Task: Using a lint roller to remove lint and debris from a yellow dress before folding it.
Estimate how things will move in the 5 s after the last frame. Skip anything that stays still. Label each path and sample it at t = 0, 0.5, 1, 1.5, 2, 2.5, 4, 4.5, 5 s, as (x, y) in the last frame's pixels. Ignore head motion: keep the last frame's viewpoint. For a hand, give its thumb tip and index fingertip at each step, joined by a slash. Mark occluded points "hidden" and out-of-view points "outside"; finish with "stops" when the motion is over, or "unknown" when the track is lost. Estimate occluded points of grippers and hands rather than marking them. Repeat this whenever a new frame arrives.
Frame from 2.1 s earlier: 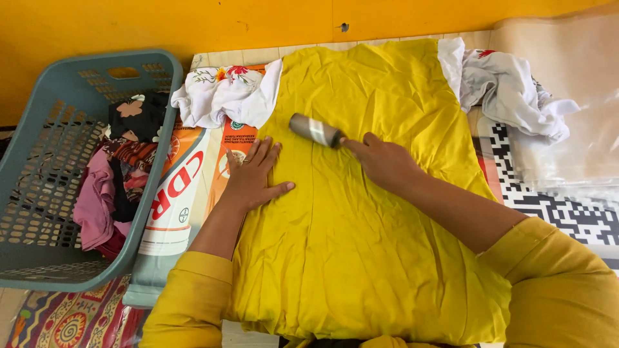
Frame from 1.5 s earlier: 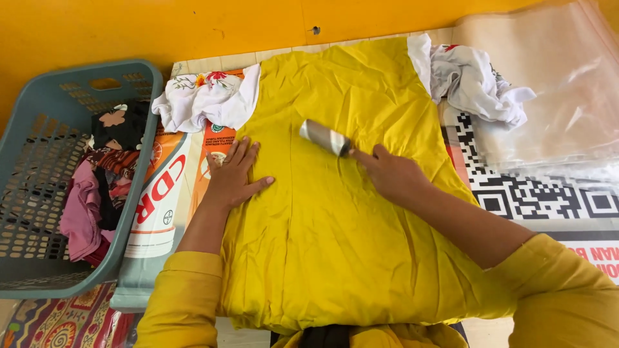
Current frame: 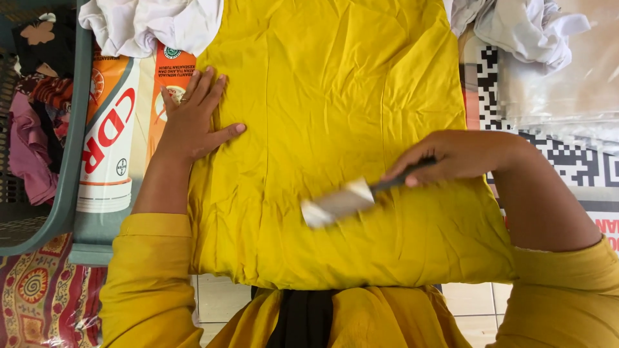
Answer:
lint roller with dark handle: (354, 197) (371, 208) (370, 205) (360, 191) (335, 237) (307, 211) (412, 94) (445, 64) (433, 148)
right hand: (411, 179)/(389, 179) (422, 185)/(399, 185) (413, 182)/(398, 185) (406, 174)/(390, 174) (380, 218)/(363, 215) (359, 199)/(337, 196) (464, 118)/(443, 108) (488, 107)/(473, 90) (498, 147)/(483, 144)

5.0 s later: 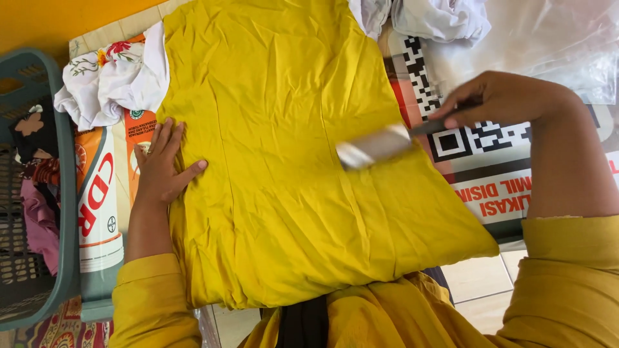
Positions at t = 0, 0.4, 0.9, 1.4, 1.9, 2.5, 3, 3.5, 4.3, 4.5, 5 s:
lint roller with dark handle: (391, 141) (432, 195) (427, 207) (343, 89) (333, 34) (280, 15) outside (233, 8) (212, 18) (188, 50) (270, 9)
left hand: (203, 161)/(182, 123) (204, 161)/(182, 123) (206, 162)/(184, 124) (209, 162)/(185, 125) (211, 163)/(186, 127) (211, 163)/(186, 126) (209, 163)/(185, 127) (210, 162)/(185, 126) (206, 159)/(184, 127) (195, 150)/(180, 127) (193, 150)/(177, 127)
right hand: (448, 126)/(435, 126) (469, 154)/(451, 155) (458, 166)/(441, 167) (381, 119)/(382, 103) (361, 69)/(363, 66) (320, 52)/(317, 37) (308, 25)/(311, 10) (267, 46)/(256, 23) (236, 56)/(238, 45) (231, 83)/(221, 62) (291, 49)/(290, 31)

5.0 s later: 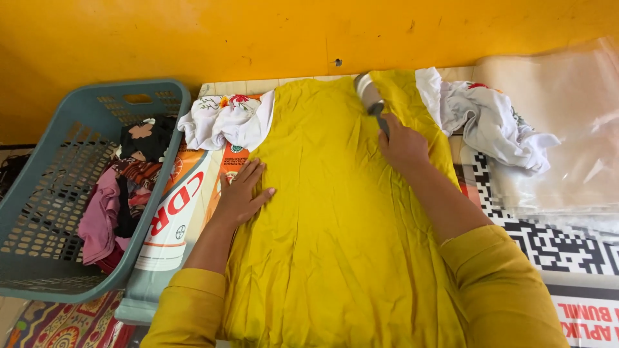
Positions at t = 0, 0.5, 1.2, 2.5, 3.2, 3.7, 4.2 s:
lint roller with dark handle: (372, 102) (395, 97) (400, 123) (377, 134) (388, 125) (372, 135) (379, 125)
right hand: (380, 132)/(381, 119) (395, 133)/(402, 122) (419, 164)/(419, 151) (409, 160)/(400, 149) (412, 159)/(407, 145) (405, 162)/(395, 149) (414, 151)/(405, 133)

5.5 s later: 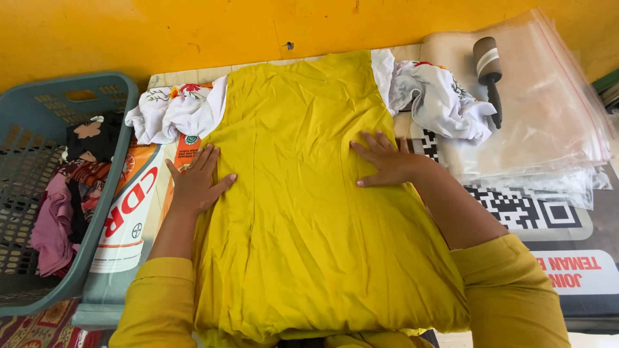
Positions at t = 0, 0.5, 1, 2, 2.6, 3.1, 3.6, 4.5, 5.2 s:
yellow dress with white sleeves: (314, 193) (312, 189) (311, 197) (311, 186) (309, 192) (314, 213) (310, 208) (305, 203) (303, 209)
left hand: (234, 171)/(218, 148) (230, 166)/(213, 139) (191, 313)/(191, 284) (189, 159)/(185, 156) (193, 172)/(186, 176) (182, 228)/(169, 212) (179, 326)/(171, 326) (186, 321)/(191, 305) outside
right hand: (356, 182)/(354, 144) (360, 159)/(361, 137) (451, 314)/(439, 290) (397, 162)/(399, 152) (396, 175)/(397, 173) (444, 242)/(452, 213) outside/(428, 342) (399, 339)/(379, 335) (304, 315)/(284, 325)

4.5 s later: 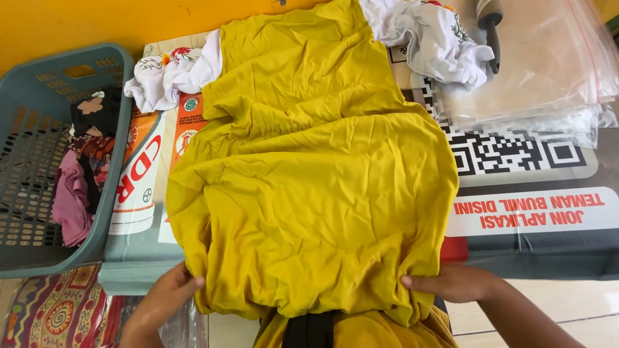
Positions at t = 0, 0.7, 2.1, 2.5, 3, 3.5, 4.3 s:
yellow dress with white sleeves: (309, 164) (308, 171) (306, 154) (314, 102) (320, 105) (314, 107) (323, 148)
left hand: (204, 276)/(208, 264) (238, 316)/(241, 306) (63, 85)/(65, 102) (182, 91)/(161, 88) (181, 133)/(178, 133) (147, 159)/(132, 142) (121, 181)/(101, 175)
right hand: (404, 281)/(386, 282) (313, 266)/(296, 277) (516, 25)/(508, 7) (414, 46)/outside (438, 113)/(456, 58) (490, 135)/(479, 91) (518, 117)/(525, 89)

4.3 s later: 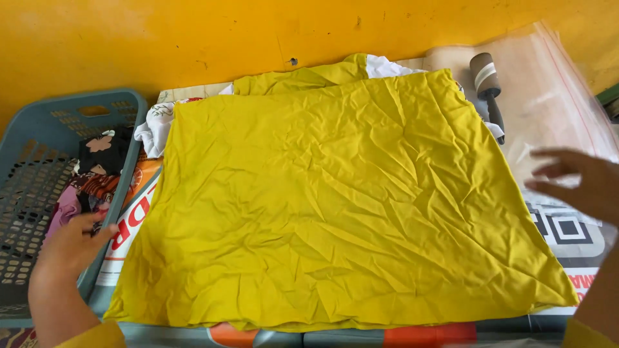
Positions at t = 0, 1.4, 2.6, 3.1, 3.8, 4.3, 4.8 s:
lint roller with dark handle: (488, 89) (488, 89) (488, 89) (488, 89) (386, 66) (221, 143) (186, 196)
yellow dress with white sleeves: (329, 198) (328, 187) stops
left hand: (121, 225)/(101, 218) (182, 108)/(183, 88) (217, 192)/(199, 163) (188, 273)/(168, 248) (152, 271)/(136, 262) (162, 268)/(137, 259) (157, 270)/(134, 258)
right hand: (525, 184)/(530, 155) (436, 85)/(421, 69) (401, 201)/(402, 156) (454, 239)/(459, 200) (422, 108)/(425, 101) (276, 161)/(264, 152) (250, 200)/(230, 194)

